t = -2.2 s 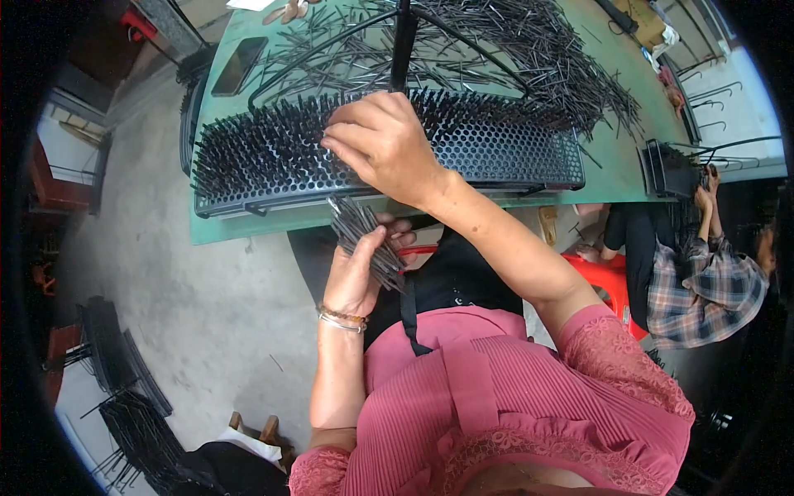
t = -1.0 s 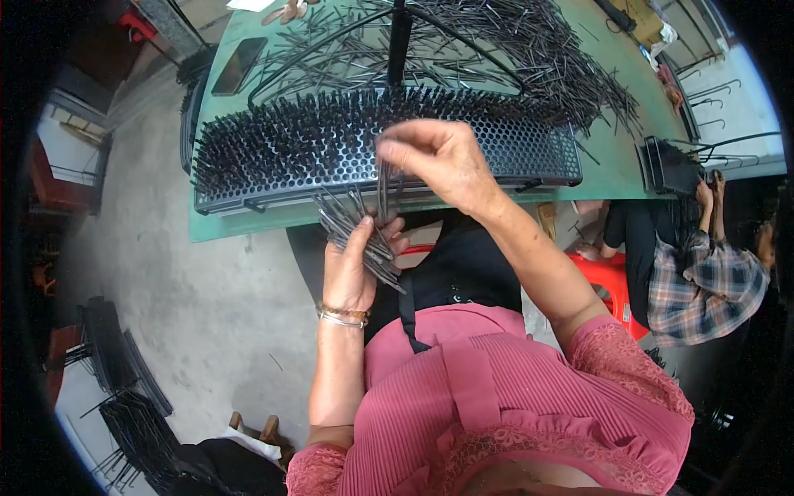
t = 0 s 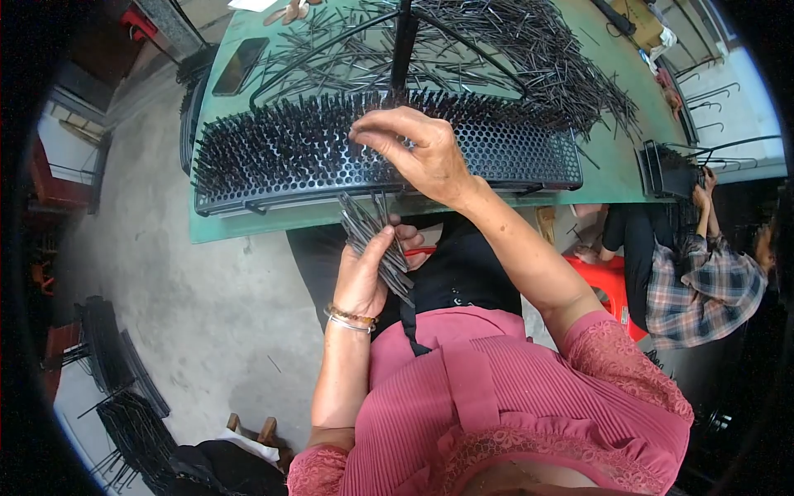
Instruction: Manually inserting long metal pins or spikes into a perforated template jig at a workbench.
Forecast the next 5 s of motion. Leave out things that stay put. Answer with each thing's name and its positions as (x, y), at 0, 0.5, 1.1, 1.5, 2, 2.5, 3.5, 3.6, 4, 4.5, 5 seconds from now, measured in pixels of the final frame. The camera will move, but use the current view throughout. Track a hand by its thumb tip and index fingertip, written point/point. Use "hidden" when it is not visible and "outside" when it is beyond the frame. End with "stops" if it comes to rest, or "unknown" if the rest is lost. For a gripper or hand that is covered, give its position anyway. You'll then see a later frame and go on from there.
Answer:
few thin metal pins: hidden hidden hidden hidden (394, 194) (365, 138) hidden hidden hidden hidden hidden
left hand: (387, 227)/(398, 220) (388, 230)/(399, 221) (393, 231)/(403, 222) (385, 228)/(395, 216) (370, 223)/(384, 214) (371, 229)/(381, 216) (384, 236)/(389, 225) (387, 237)/(390, 227) (389, 238)/(395, 231) stops
right hand: (369, 138)/(364, 123) (362, 150)/(357, 133) (363, 146)/(357, 127) (371, 154)/(367, 132) (385, 164)/(378, 163) (369, 117)/(363, 106) (351, 132)/(354, 117) (351, 133)/(353, 118) (352, 129)/(355, 114) (347, 137)/(349, 121) (360, 144)/(358, 131)

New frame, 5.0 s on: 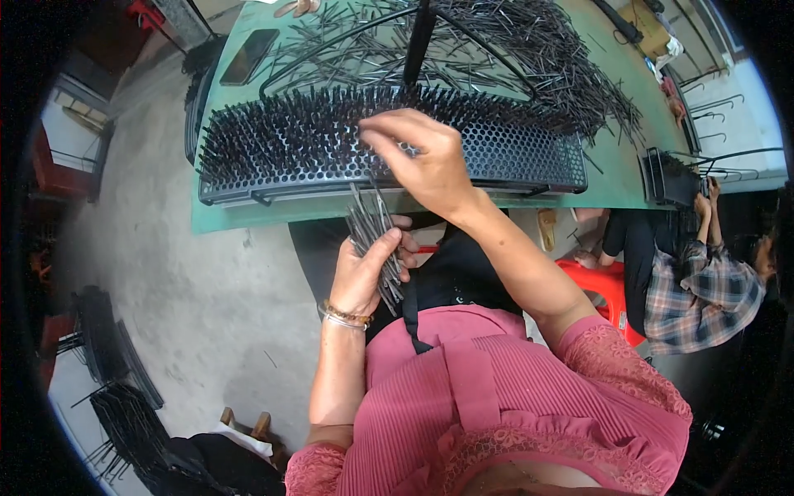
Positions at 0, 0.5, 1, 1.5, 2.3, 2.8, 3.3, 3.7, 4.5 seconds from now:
bundle of thin metal pins: (375, 242) (386, 239) (392, 235) (397, 237) (393, 284) (385, 237) (403, 215) stops
left hand: (396, 232)/(405, 226) (404, 220)/(415, 214) (414, 222)/(421, 213) (416, 224)/(425, 214) (413, 297)/(416, 294) (409, 244)/(419, 238) (422, 216)/(428, 215) (411, 215)/(419, 219) (415, 219)/(425, 220)
right hand: (372, 136)/(370, 124) (414, 143)/(411, 143) (403, 140)/(407, 124) (402, 138)/(411, 121) (410, 141)/(410, 129) (411, 215)/(411, 218) (460, 110)/(462, 93) (444, 115)/(443, 102) (434, 125)/(430, 116)

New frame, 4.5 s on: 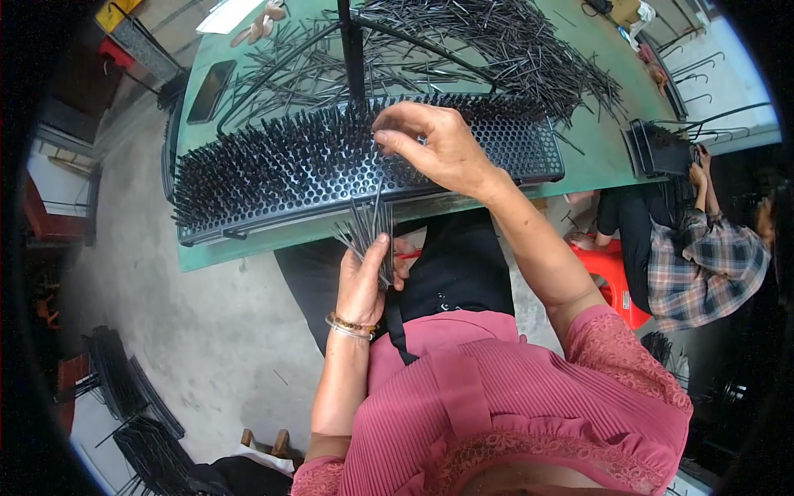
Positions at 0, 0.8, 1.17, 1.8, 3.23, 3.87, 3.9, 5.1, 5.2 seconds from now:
bundle of thin metal pins: (368, 237) (362, 238) (354, 244) (344, 250) (345, 258) (340, 263) (341, 263) (336, 260) (336, 260)
left hand: (383, 235)/(394, 234) (380, 235)/(392, 238) (375, 241)/(388, 235) (366, 242)/(372, 229) (365, 253)/(371, 240) (362, 255)/(376, 250) (366, 257)/(381, 253) (355, 256)/(364, 242) (356, 256)/(364, 242)
right hand: (383, 139)/(380, 129) (378, 155)/(374, 138) (369, 220)/(372, 203) (363, 188)/(361, 181) (331, 173)/(324, 155) (346, 216)/(349, 209) (347, 223)/(351, 219) (309, 179)/(311, 166) (311, 181)/(312, 167)

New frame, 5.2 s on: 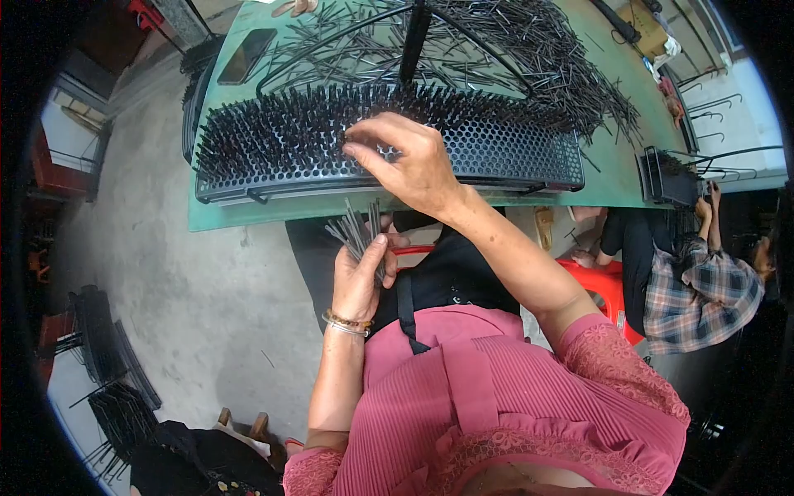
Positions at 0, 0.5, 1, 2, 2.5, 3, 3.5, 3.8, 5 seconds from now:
bundle of thin metal pins: (360, 236) (364, 237) (359, 235) (343, 234) (352, 233) (362, 234) (362, 234) (363, 234) (377, 231)
few thin metal pins: hidden hidden hidden (389, 197) (395, 165) (383, 139) hidden hidden hidden
left hand: (382, 234)/(390, 222) (387, 236)/(392, 227) (384, 234)/(394, 221) (360, 218)/(362, 206) (375, 222)/(381, 211) (389, 227)/(397, 216) (389, 229)/(396, 218) (390, 229)/(396, 220) (400, 220)/(415, 211)
right hand: (355, 149)/(358, 135) (355, 162)/(352, 145) (378, 203)/(379, 191) (387, 166)/(381, 150) (412, 134)/(405, 129) (404, 125)/(407, 115) (377, 146)/(375, 133) (379, 146)/(382, 133) (417, 150)/(411, 145)

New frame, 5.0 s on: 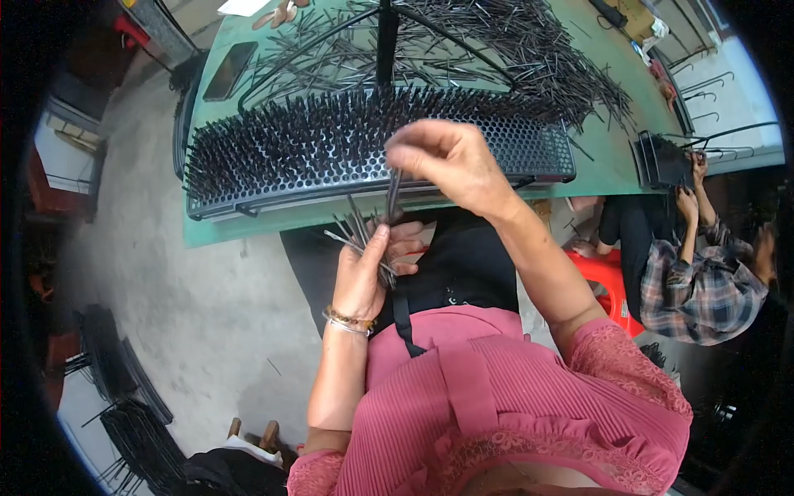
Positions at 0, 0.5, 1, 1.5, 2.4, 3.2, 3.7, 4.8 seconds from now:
bundle of thin metal pins: (363, 238) (383, 240) (389, 240) (386, 242) (403, 208) (408, 216) (406, 219) (407, 229)
few thin metal pins: (393, 190) (385, 137) hidden hidden hidden hidden hidden hidden
few thin metal pins: hidden hidden hidden hidden (439, 167) (421, 117) hidden hidden
left hand: (385, 226)/(401, 216) (404, 234)/(414, 222) (405, 243)/(415, 229) (398, 237)/(414, 227) (420, 204)/(435, 216) (423, 213)/(428, 204) (425, 217)/(420, 205) (422, 225)/(428, 212)
right hand: (394, 157)/(389, 151) (394, 123)/(391, 109) (385, 146)/(382, 130) (391, 201)/(389, 191) (452, 137)/(447, 127) (432, 107)/(429, 95) (414, 119)/(415, 108) (426, 113)/(425, 105)

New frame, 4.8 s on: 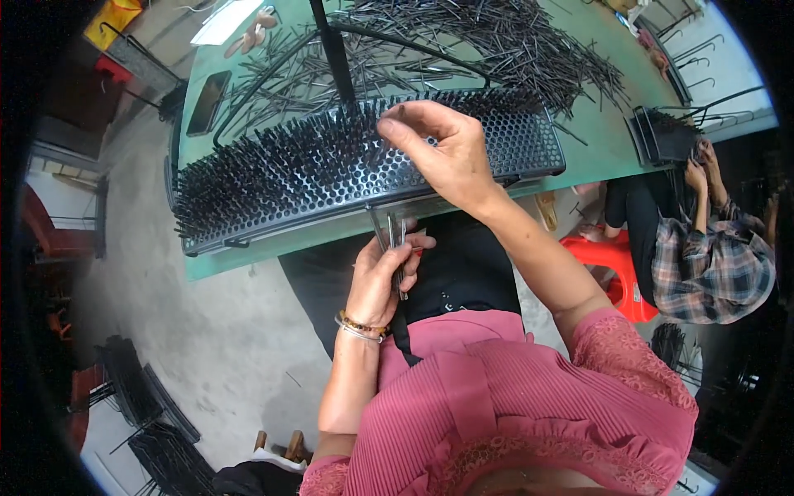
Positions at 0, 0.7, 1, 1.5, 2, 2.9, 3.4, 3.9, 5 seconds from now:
bundle of thin metal pins: (391, 244) (385, 245) (384, 244) (379, 242) (382, 242) (382, 242) (377, 239) (378, 241) (370, 242)
few thin metal pins: hidden hidden hidden hidden (406, 242) (362, 157) hidden hidden hidden
left hand: (405, 240)/(412, 224) (394, 238)/(406, 230) (397, 241)/(408, 231) (387, 237)/(406, 228) (393, 238)/(415, 229) (388, 234)/(408, 226) (388, 239)/(401, 225) (391, 245)/(401, 226) (380, 239)/(396, 226)
right hand: (387, 128)/(387, 119) (355, 158)/(359, 144) (355, 162)/(358, 149) (377, 217)/(379, 210) (382, 217)/(382, 214) (368, 147)/(366, 137) (368, 159)/(370, 146) (366, 153)/(367, 146) (375, 177)/(378, 163)

